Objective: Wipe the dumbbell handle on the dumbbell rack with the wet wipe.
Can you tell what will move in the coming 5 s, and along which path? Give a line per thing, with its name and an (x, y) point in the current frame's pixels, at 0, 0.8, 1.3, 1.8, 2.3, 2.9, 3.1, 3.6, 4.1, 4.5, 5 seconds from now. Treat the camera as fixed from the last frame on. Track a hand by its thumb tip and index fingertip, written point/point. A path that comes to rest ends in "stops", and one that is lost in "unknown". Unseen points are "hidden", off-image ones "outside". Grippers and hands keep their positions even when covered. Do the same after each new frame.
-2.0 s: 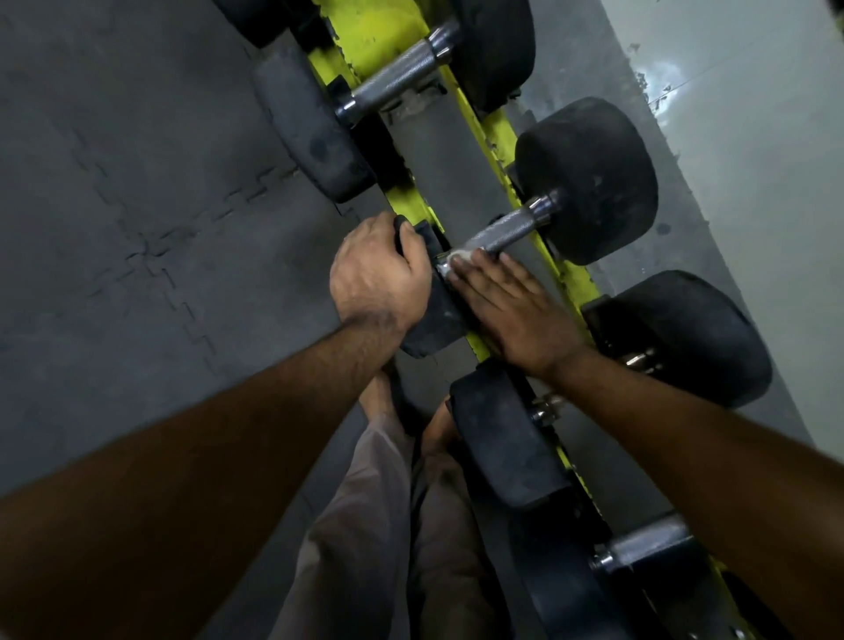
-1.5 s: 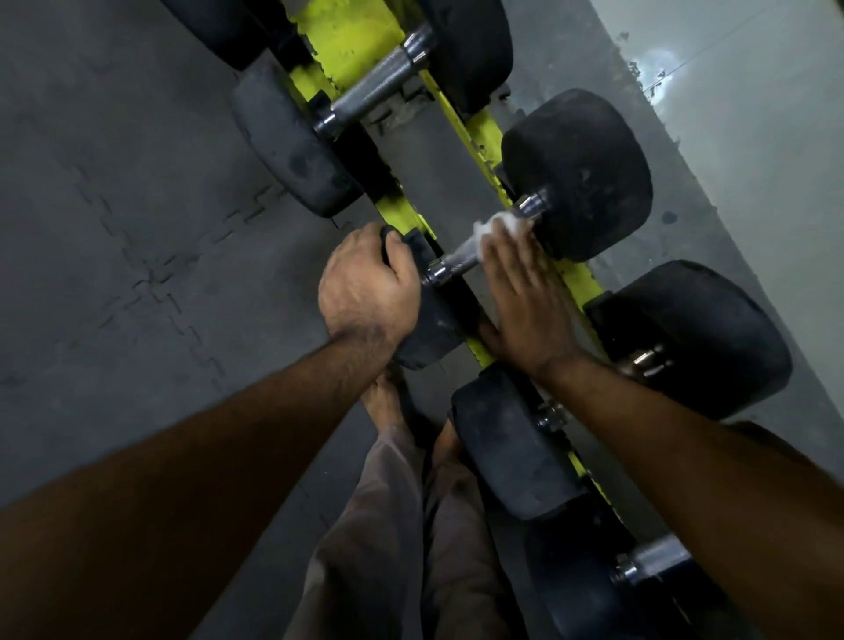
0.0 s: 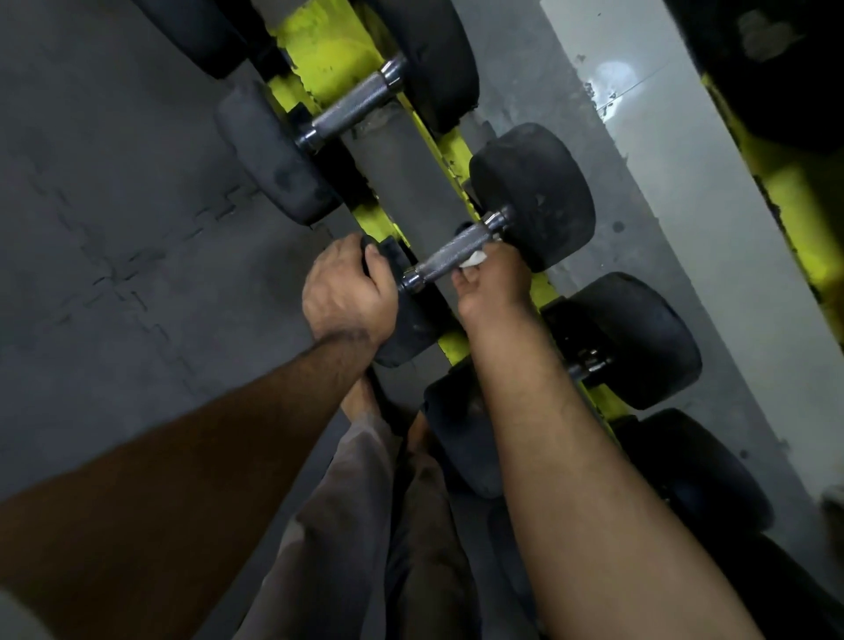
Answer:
white wet wipe: (473, 259) (440, 280) (425, 253) (450, 238) (462, 232) (451, 241) (459, 269) (449, 275) (459, 294) (554, 391) (514, 398)
left hand: (368, 248)/(367, 249) (372, 250)/(365, 245) (372, 250)/(363, 246) (372, 250)/(360, 240) (373, 251)/(360, 240) (374, 251)/(360, 239) (375, 250)/(359, 238) (374, 254)/(363, 251) (402, 300)/(391, 290) (485, 434)/(467, 410) (486, 399)/(470, 396)
right hand: (477, 246)/(475, 230) (451, 247)/(433, 259) (426, 237)/(419, 256) (452, 223)/(455, 231) (464, 214)/(469, 225) (442, 252)/(440, 245) (449, 253)/(445, 252) (431, 277)/(432, 269) (465, 289)/(460, 278) (555, 387)/(538, 370) (536, 400)/(513, 388)

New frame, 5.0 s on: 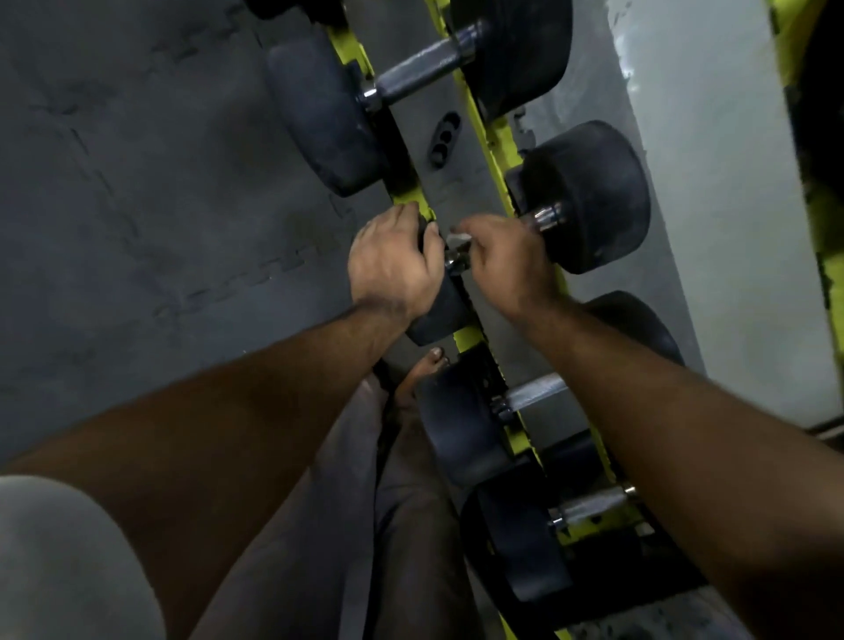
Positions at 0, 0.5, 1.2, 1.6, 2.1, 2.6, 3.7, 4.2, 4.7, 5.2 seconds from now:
white wet wipe: (458, 240) (514, 222) (466, 240) (503, 229) (479, 243) (533, 219) (473, 253) (507, 231) (501, 243) (524, 261)
left hand: (427, 227)/(413, 234) (430, 225)/(413, 215) (429, 225)/(414, 219) (430, 225)/(415, 229) (450, 231)/(429, 228) (446, 233)/(433, 236) (441, 228)/(436, 220) (443, 229)/(436, 221) (447, 228)/(435, 230) (450, 232)/(433, 232)
right hand: (479, 239)/(460, 234) (478, 259)/(481, 231) (474, 280)/(452, 252) (510, 266)/(502, 224) (477, 294)/(470, 251) (505, 265)/(528, 222) (494, 298)/(474, 256) (497, 285)/(505, 236) (515, 254)/(497, 236) (535, 267)/(527, 256)

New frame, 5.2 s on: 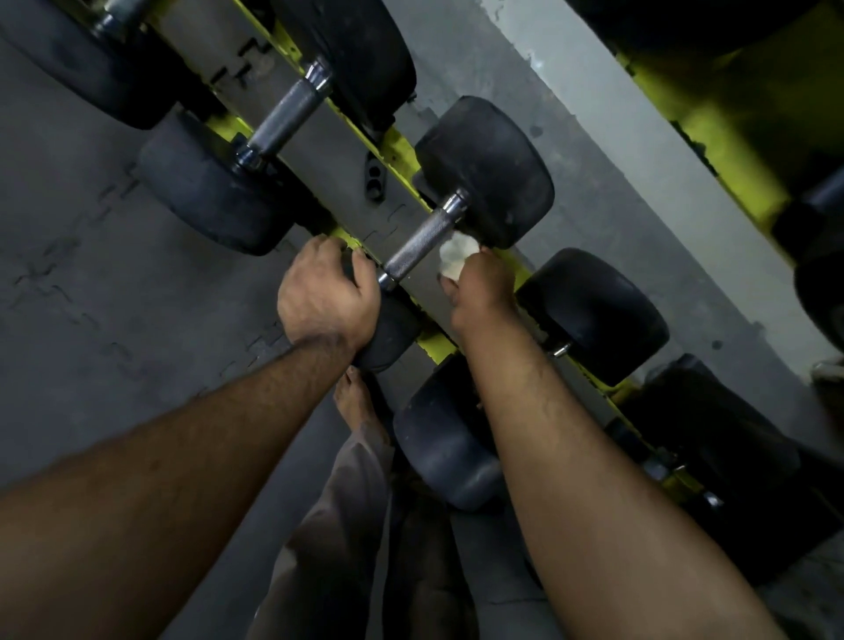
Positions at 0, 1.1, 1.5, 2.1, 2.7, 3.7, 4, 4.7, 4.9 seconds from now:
white wet wipe: (456, 255) (410, 232) (389, 251) (410, 231) (427, 241) (419, 282) (456, 305) (491, 391) (492, 390)
left hand: (354, 251)/(344, 257) (360, 253)/(343, 261) (362, 254)/(345, 262) (365, 254)/(348, 260) (363, 254)/(347, 261) (350, 250)/(342, 264) (380, 299)/(350, 281) (458, 402)/(441, 402) (457, 401)/(432, 392)
right hand: (468, 256)/(459, 249) (426, 212)/(411, 225) (390, 233)/(392, 250) (410, 215)/(413, 219) (423, 232)/(427, 225) (421, 293)/(410, 271) (452, 304)/(446, 290) (512, 391)/(484, 378) (502, 411)/(487, 385)

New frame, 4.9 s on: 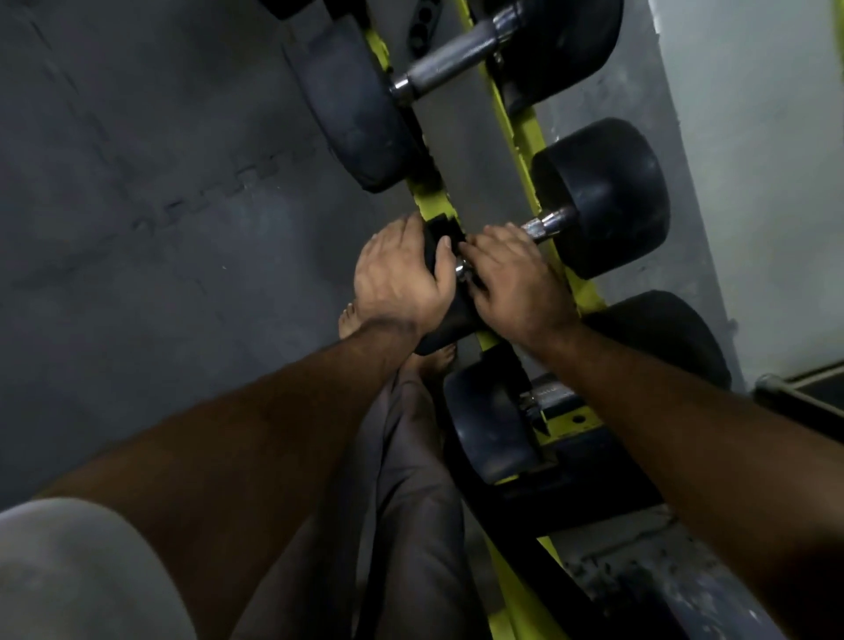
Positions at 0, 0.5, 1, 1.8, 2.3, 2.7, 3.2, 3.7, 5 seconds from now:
white wet wipe: (476, 243) (478, 244) (481, 245) (519, 230) (494, 244) (511, 238) (494, 258) (502, 240) (494, 255)
left hand: (439, 238)/(416, 231) (439, 239)/(415, 227) (439, 237)/(415, 227) (447, 245)/(424, 232) (450, 245)/(427, 245) stops
right hand: (478, 273)/(471, 249) (489, 266)/(496, 228) (476, 287)/(461, 253) (508, 269)/(519, 225) (493, 285)/(491, 244) (512, 279)/(516, 236) (496, 299)/(495, 258) (501, 280)/(500, 240) (486, 251)/(480, 250)

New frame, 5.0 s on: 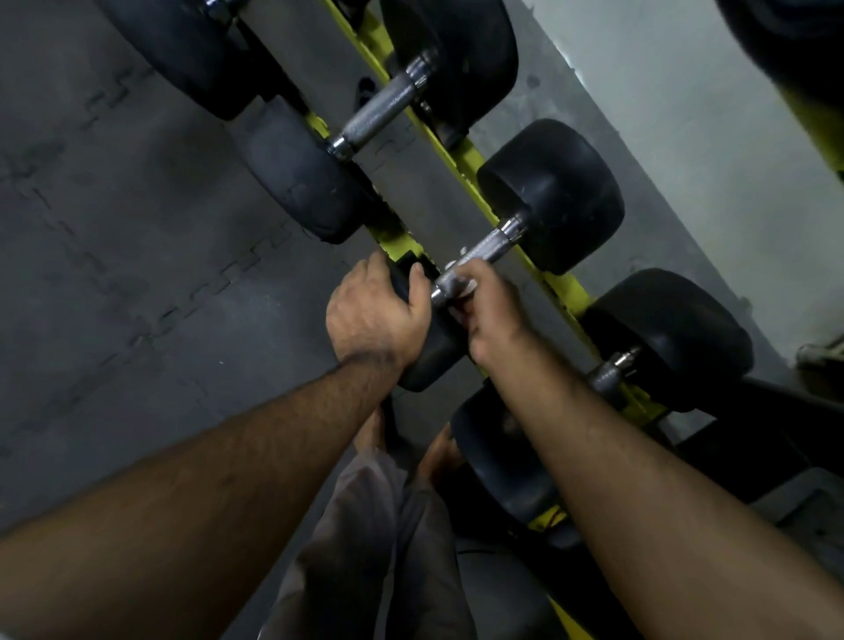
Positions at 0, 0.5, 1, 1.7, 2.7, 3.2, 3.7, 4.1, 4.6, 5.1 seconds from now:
white wet wipe: (462, 271) (466, 249) (471, 243) (457, 256) (476, 308) (567, 380) (584, 374) (597, 369) (591, 375) (555, 410)
left hand: (414, 265)/(393, 282) (415, 265)/(392, 282) (414, 266)/(394, 279) (417, 265)/(394, 277) (444, 311)/(410, 282) (531, 422)/(505, 407) (520, 409)/(493, 393) stops
right hand: (453, 269)/(448, 269) (477, 245)/(463, 245) (483, 235)/(474, 236) (453, 248)/(457, 249) (476, 317)/(473, 306) (592, 385)/(562, 370) (580, 419)/(565, 390) (579, 410)/(586, 368) (599, 407)/(588, 370) (582, 467)/(550, 419)

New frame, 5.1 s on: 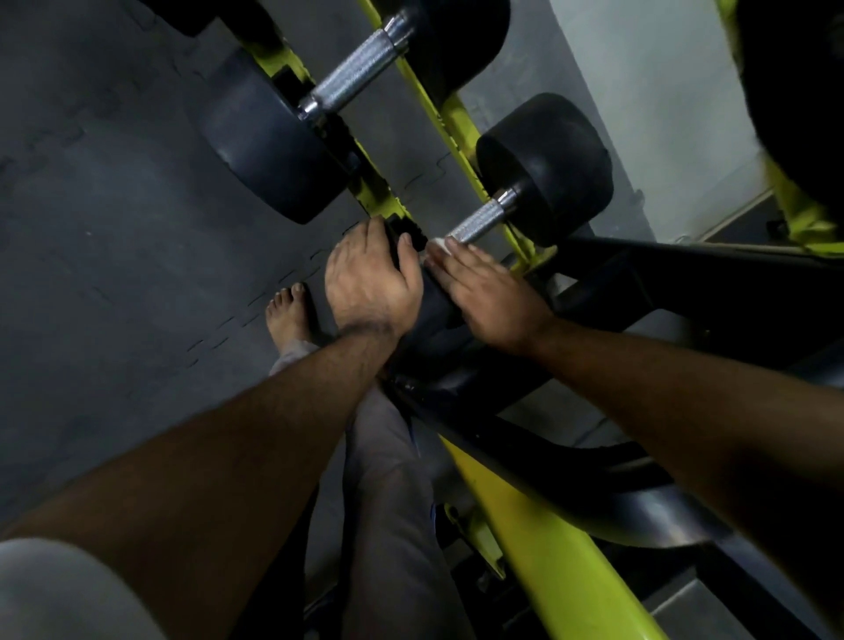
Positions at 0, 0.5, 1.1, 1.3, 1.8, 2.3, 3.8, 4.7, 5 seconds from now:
white wet wipe: (439, 247) (483, 209) (464, 217) (460, 242) (489, 230) (458, 259) (474, 206) (347, 159) hidden
left hand: (400, 235)/(379, 228) (401, 237)/(378, 227) (402, 237)/(379, 228) (401, 238)/(381, 232) (403, 236)/(379, 224) (404, 238)/(378, 225) (402, 237)/(378, 223) (241, 155)/(228, 148) unknown
right hand: (460, 299)/(435, 257) (499, 272)/(487, 210) (474, 229)/(461, 221) (477, 242)/(462, 230) (479, 209)/(480, 200) (466, 224)/(449, 230) (480, 198)/(476, 204) (358, 172)/(343, 151) unknown

